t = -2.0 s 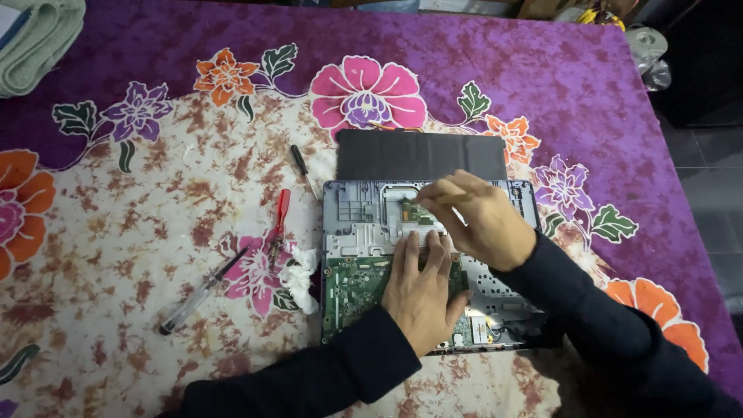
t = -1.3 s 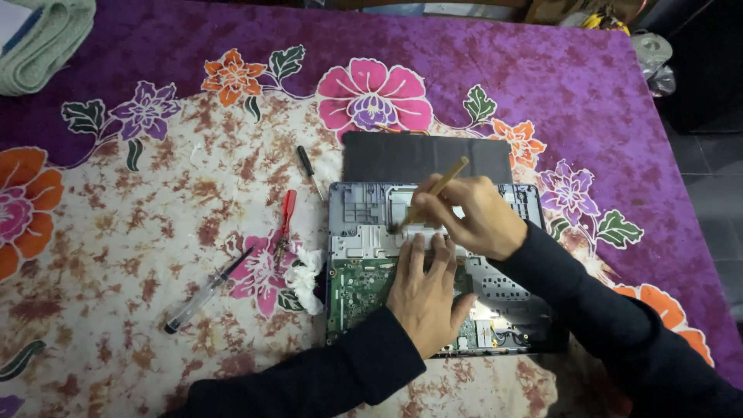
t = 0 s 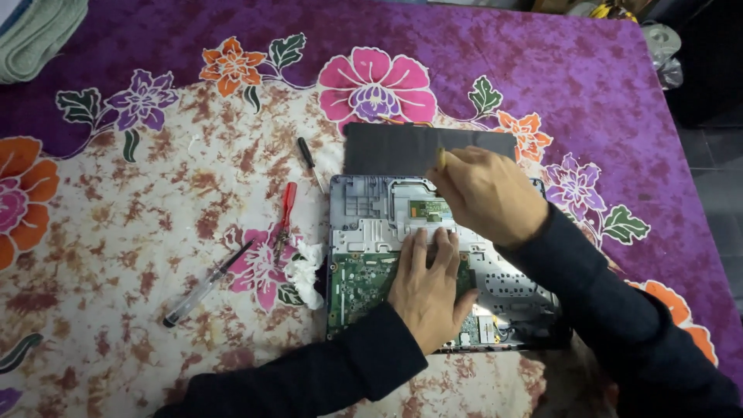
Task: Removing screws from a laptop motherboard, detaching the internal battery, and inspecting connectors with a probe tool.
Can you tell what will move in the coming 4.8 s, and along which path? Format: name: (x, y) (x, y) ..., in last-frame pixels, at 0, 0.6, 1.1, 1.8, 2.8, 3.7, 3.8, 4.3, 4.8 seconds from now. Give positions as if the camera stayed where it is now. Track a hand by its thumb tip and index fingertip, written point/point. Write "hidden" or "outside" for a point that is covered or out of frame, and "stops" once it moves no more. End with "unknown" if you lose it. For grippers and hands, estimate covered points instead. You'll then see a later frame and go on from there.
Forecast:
small wooden-handled brush: (440, 165) (468, 167) (498, 167) (512, 173) (516, 164) (513, 193) (519, 184) (538, 169) (512, 164)
right hand: (432, 171)/(454, 185) (457, 174)/(469, 182) (488, 171)/(483, 179) (502, 179)/(513, 203) (506, 167)/(504, 174) (503, 193)/(500, 216) (509, 186)/(501, 196) (525, 171)/(520, 181) (499, 164)/(496, 181)

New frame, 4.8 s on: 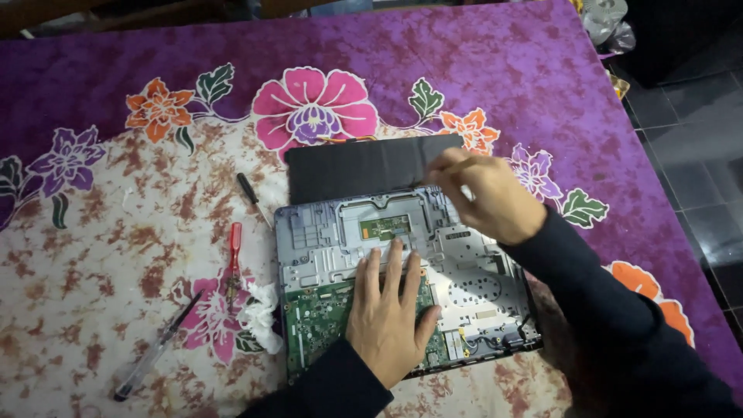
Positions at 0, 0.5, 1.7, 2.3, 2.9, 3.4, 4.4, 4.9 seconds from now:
small wooden-handled brush: (447, 172) (428, 182) (357, 188) (348, 203) (383, 183) (411, 177) (448, 174) (456, 169)
left hand: (440, 306)/(416, 256) (440, 307)/(415, 257) (439, 308)/(411, 256) (440, 308)/(411, 257) (441, 307)/(413, 255) (440, 309)/(413, 258) outside/(522, 404) unknown
right hand: (433, 175)/(436, 190) (415, 185)/(405, 191) (343, 196)/(346, 206) (333, 210)/(328, 209) (370, 188)/(376, 195) (401, 178)/(401, 188) (435, 179)/(435, 191) (443, 173)/(437, 179)

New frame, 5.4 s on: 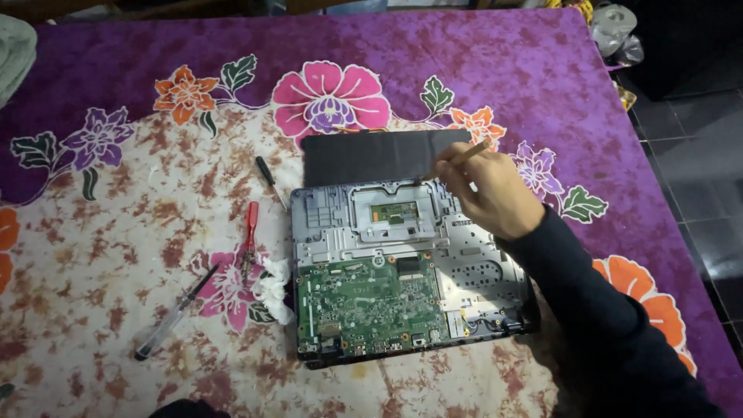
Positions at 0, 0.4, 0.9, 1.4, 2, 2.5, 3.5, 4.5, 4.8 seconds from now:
small wooden-handled brush: (456, 161) (459, 174) (477, 171) (484, 170) (482, 169) (491, 164) (483, 176) (515, 165) (515, 159)
right hand: (442, 167)/(434, 170) (447, 177)/(441, 186) (467, 174)/(462, 183) (474, 171)/(473, 178) (471, 172)/(469, 178) (478, 165)/(475, 168) (471, 181)/(469, 190) (506, 164)/(497, 177) (500, 156)/(503, 163)

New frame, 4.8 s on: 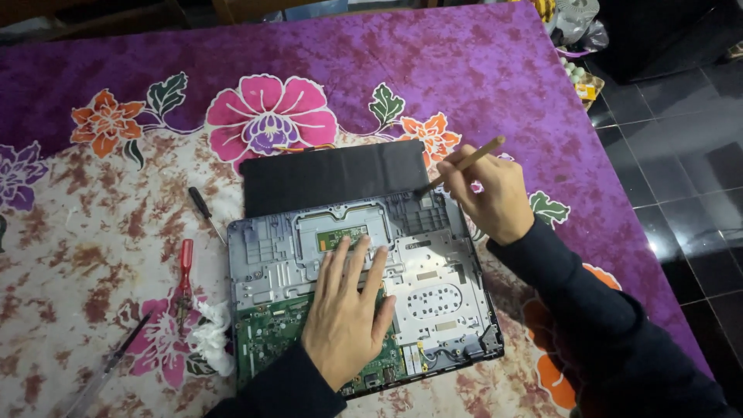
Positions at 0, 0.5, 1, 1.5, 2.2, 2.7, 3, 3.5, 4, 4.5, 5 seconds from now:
small wooden-handled brush: (460, 166) (466, 161) (470, 159) (465, 169) (469, 161) (474, 167) (480, 176) (481, 183) (511, 184) (508, 198) (494, 196)
left hand: (394, 297)/(383, 248) (396, 301)/(394, 260) stops
right hand: (443, 164)/(448, 171) (454, 159)/(456, 175) (462, 159)/(458, 166) (450, 170)/(454, 176) (458, 165)/(459, 170) (463, 169)/(461, 171) (470, 178)/(466, 184) (479, 185)/(478, 200) (497, 186)/(484, 204) (490, 203)/(484, 227) (482, 203)/(482, 209)

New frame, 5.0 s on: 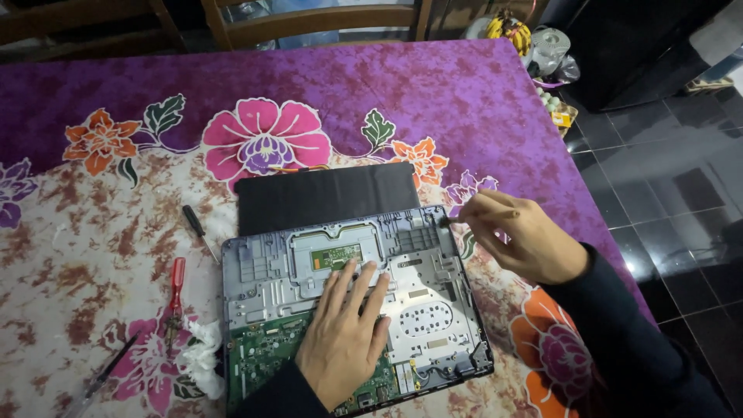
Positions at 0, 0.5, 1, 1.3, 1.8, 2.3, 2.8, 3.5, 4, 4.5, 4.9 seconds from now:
small wooden-handled brush: (482, 217) (479, 212) (478, 203) (478, 197) (473, 199) (473, 197) (465, 207) (461, 208) (467, 208) (465, 209) (454, 210)
right hand: (471, 224)/(471, 229) (466, 219)/(459, 224) (463, 215)/(461, 217) (470, 203)/(460, 208) (462, 205)/(459, 216) (463, 202)/(459, 201) (455, 210)/(450, 214) (451, 210)/(439, 211) (455, 212)/(446, 218) (453, 214)/(446, 220) (446, 213)/(439, 210)

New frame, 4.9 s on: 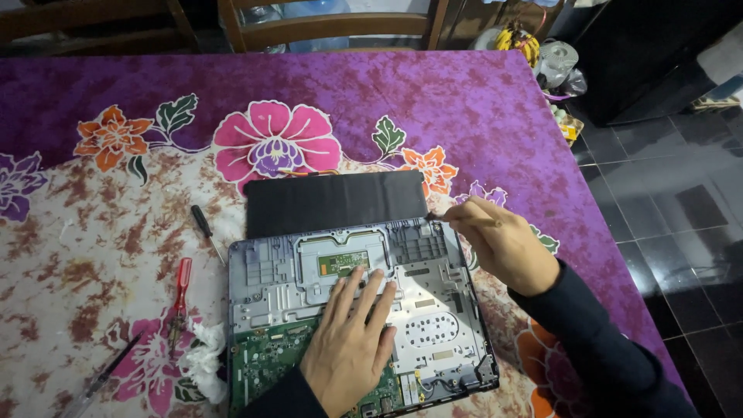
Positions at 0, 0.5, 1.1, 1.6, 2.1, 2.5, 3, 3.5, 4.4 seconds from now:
small wooden-handled brush: (464, 221) (475, 219) (465, 223) (472, 223) (463, 240) (453, 240) (448, 238) (437, 226) (426, 242)
right hand: (456, 223)/(448, 220) (463, 225)/(458, 228) (455, 224)/(444, 224) (455, 231)/(448, 234) (448, 242)/(437, 240) (443, 239)/(429, 232) (440, 241)/(430, 238) (425, 229)/(412, 230) (415, 243)/(422, 246)

